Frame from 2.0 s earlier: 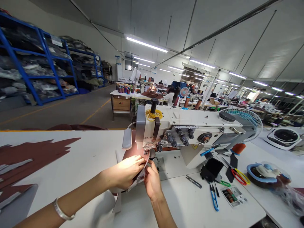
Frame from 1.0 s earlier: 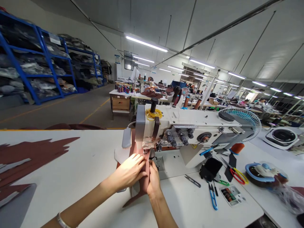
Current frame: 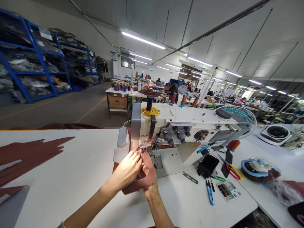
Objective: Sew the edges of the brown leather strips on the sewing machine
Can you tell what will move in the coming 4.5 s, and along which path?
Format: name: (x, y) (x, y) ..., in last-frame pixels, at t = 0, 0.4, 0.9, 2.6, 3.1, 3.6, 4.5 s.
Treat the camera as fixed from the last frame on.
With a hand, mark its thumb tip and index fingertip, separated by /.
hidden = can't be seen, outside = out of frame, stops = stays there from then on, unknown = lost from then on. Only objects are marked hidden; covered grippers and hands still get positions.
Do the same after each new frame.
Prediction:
brown leather piece with pale backing: (144, 170) (143, 165) (141, 161) (126, 151) (127, 150) (127, 150) hidden
brown leather piece with pale backing: hidden hidden hidden hidden hidden (106, 209) (133, 196)
left hand: (141, 163)/(142, 159) (136, 165)/(142, 156) (136, 161)/(141, 150) (109, 160)/(110, 153) outside unknown
right hand: (144, 161)/(143, 155) (149, 160)/(147, 156) (150, 156)/(149, 156) unknown

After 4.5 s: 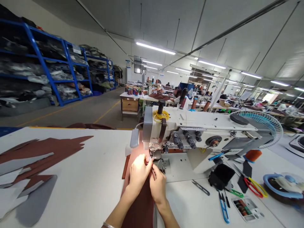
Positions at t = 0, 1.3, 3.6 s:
left hand: (151, 158)/(145, 165) (151, 161)/(153, 157) (153, 166)/(154, 165)
right hand: (150, 170)/(148, 162) (153, 168)/(151, 160) (155, 161)/(151, 161)

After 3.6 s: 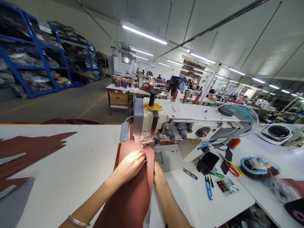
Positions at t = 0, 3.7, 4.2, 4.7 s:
brown leather piece with pale backing: (133, 190) (135, 186) (135, 181) (132, 181)
left hand: (145, 159)/(146, 158) (144, 166)/(147, 158) (143, 166)/(146, 158) (139, 167)/(147, 159)

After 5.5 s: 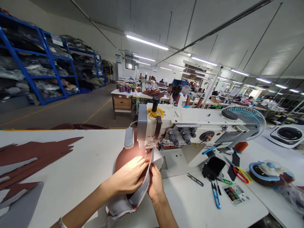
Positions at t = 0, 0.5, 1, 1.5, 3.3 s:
brown leather piece with pale backing: (133, 177) (134, 166) (135, 167) (140, 176) (149, 165)
left hand: (144, 175)/(151, 166) (141, 180)/(150, 169) (142, 173)/(145, 173) (146, 176)/(147, 169) (144, 163)/(149, 158)

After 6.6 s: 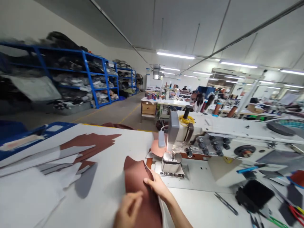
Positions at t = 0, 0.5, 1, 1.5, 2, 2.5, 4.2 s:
brown leather piece with pale backing: (141, 191) (155, 183) (164, 194) (167, 194) (170, 193) (171, 195) (167, 192)
left hand: (141, 199)/(143, 193) (161, 149)/(156, 139) (172, 157)/(169, 163) (172, 160)/(171, 163) (175, 161)/(176, 158) (176, 162)/(177, 160) (175, 172)/(176, 166)
right hand: (144, 181)/(143, 169) (165, 174)/(165, 160) (173, 176)/(173, 161) (176, 180)/(172, 160) (180, 177)/(174, 160) (180, 177)/(175, 160) (177, 165)/(173, 164)

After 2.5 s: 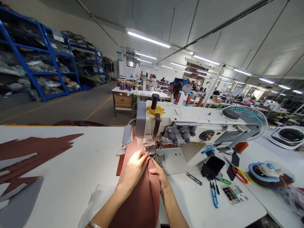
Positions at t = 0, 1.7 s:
left hand: (147, 157)/(149, 154) (147, 168)/(148, 161)
right hand: (151, 171)/(147, 155) (149, 160)/(144, 159)

